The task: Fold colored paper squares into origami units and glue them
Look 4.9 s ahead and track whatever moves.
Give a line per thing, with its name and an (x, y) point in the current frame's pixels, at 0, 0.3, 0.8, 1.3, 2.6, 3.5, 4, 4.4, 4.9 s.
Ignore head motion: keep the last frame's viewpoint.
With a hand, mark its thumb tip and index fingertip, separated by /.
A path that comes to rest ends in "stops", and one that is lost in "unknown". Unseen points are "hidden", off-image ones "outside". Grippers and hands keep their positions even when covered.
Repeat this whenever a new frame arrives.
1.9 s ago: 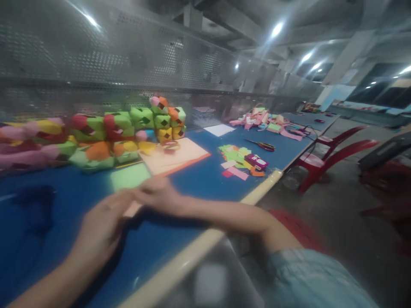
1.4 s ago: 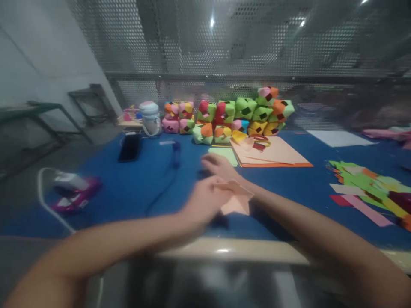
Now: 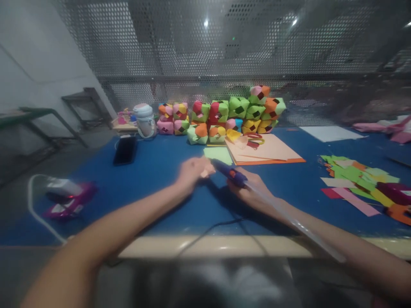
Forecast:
peach folded origami paper: (207, 169) (209, 173) (210, 175) (210, 175) (211, 177) (207, 172) (215, 182) (223, 198) (227, 199)
left hand: (208, 167)/(207, 165) (211, 167)/(212, 168) (213, 168)/(213, 170) (212, 170)/(213, 171) (213, 171)/(213, 174) (207, 177)/(208, 170) (215, 185)/(215, 179) (227, 196)/(224, 192) (227, 191)/(225, 192)

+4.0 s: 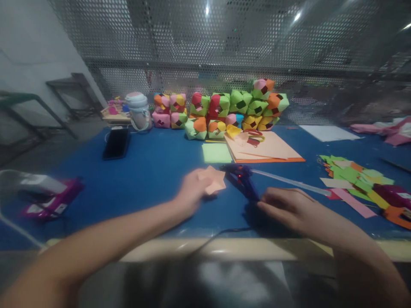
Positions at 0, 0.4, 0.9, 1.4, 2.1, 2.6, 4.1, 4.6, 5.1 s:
peach folded origami paper: (214, 181) (222, 198) (227, 200) (226, 201) (227, 208) (224, 190) (213, 182) stops
left hand: (214, 184)/(214, 177) (226, 196)/(223, 191) (227, 190)/(224, 191) (226, 190)/(224, 191) (227, 194)/(225, 198) (218, 185)/(212, 186) (214, 178)/(211, 176) stops
right hand: (256, 201)/(261, 209) (230, 189)/(228, 191) (233, 192)/(232, 194) (235, 192)/(228, 195) (232, 193)/(231, 199) (229, 188)/(229, 189) (256, 190)/(263, 197) (235, 178)/(233, 180) unknown

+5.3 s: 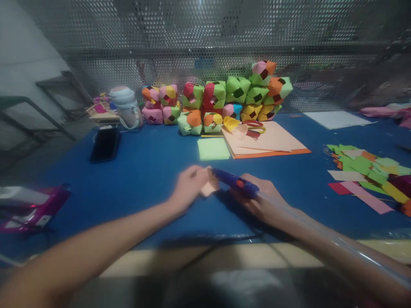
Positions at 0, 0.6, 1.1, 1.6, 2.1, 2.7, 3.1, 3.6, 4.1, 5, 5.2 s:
peach folded origami paper: (210, 182) (210, 183) (211, 183) (211, 183) (210, 183) (210, 181) (210, 181) (213, 186) (222, 197) (225, 203) (225, 202)
blue hot glue gun: (238, 184) (236, 187) (239, 187) (238, 187) (241, 187) (248, 179) (249, 175) (249, 171) stops
left hand: (210, 176)/(207, 177) (211, 177)/(209, 178) (211, 175)/(209, 179) (211, 177)/(209, 179) (211, 177)/(209, 179) (208, 178)/(206, 178) (209, 178)/(206, 177) (214, 183)/(210, 180) (225, 192)/(219, 187) (223, 190)/(222, 191) (225, 191)/(222, 192)

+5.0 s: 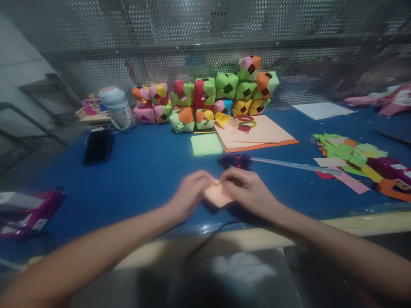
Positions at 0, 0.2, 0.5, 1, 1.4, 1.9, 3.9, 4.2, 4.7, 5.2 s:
peach folded origami paper: (218, 194) (217, 194) (218, 195) (216, 185) (217, 193) (216, 195) (206, 178) stops
blue hot glue gun: (236, 162) (236, 162) (236, 162) (236, 162) (236, 162) (236, 162) (236, 163) (235, 176) (234, 181) (235, 180)
left hand: (215, 182)/(215, 184) (217, 183)/(214, 185) (216, 184)/(214, 187) (209, 181)/(208, 183) (218, 182)/(216, 181) (219, 184)/(220, 186) (206, 172)/(204, 175) stops
right hand: (228, 184)/(222, 188) (227, 184)/(220, 188) (222, 184)/(219, 187) (222, 179)/(217, 174) (223, 181)/(224, 187) (222, 182)/(224, 190) (231, 169)/(229, 169) (230, 182)/(237, 184) (230, 185)/(237, 188) (231, 185)/(239, 188)

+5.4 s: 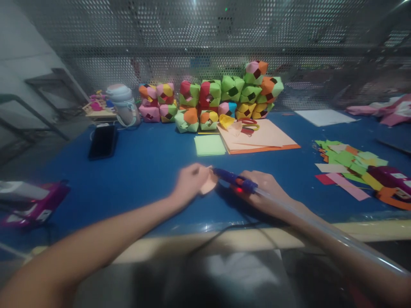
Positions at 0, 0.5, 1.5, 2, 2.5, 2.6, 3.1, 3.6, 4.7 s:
peach folded origami paper: (208, 181) (209, 181) (207, 176) (209, 180) (214, 189) (213, 188) (216, 191) (215, 190) (218, 198)
blue hot glue gun: (238, 181) (239, 181) (246, 171) (244, 167) (241, 162) stops
left hand: (209, 174)/(209, 176) (210, 173)/(209, 176) (206, 170)/(205, 173) (211, 173)/(208, 174) (218, 178)/(213, 179) (218, 178)/(212, 179) (221, 181)/(216, 182) (214, 179)/(214, 181) (220, 183)/(218, 186)
right hand: (235, 185)/(241, 189) (235, 186)/(240, 189) (238, 177)/(240, 179) unknown

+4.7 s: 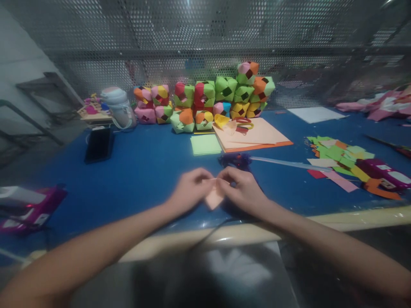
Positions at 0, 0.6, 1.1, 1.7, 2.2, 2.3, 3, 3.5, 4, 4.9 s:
peach folded origami paper: (214, 195) (216, 194) (216, 192) (214, 187) (205, 175) (202, 172) (204, 174) (194, 231) (168, 214) (169, 166)
blue hot glue gun: (235, 160) (235, 160) (235, 160) (235, 160) (235, 160) (235, 160) (232, 163) (177, 142) (153, 144) (152, 140)
left hand: (215, 181)/(214, 184) (213, 182)/(210, 183) (214, 181)/(208, 185) (215, 179)/(208, 182) (206, 171)/(198, 173) (202, 167)/(195, 169) (208, 173)/(208, 172) (192, 216)/(200, 224) (166, 206)/(168, 215) (164, 160)/(167, 163)
right hand: (221, 180)/(219, 186) (217, 179)/(216, 183) (217, 179)/(215, 184) (220, 177)/(217, 182) (224, 175)/(219, 174) (231, 183)/(226, 183) (236, 173)/(242, 177) (168, 154)/(183, 160) (143, 151)/(154, 159) (169, 142)/(171, 155)

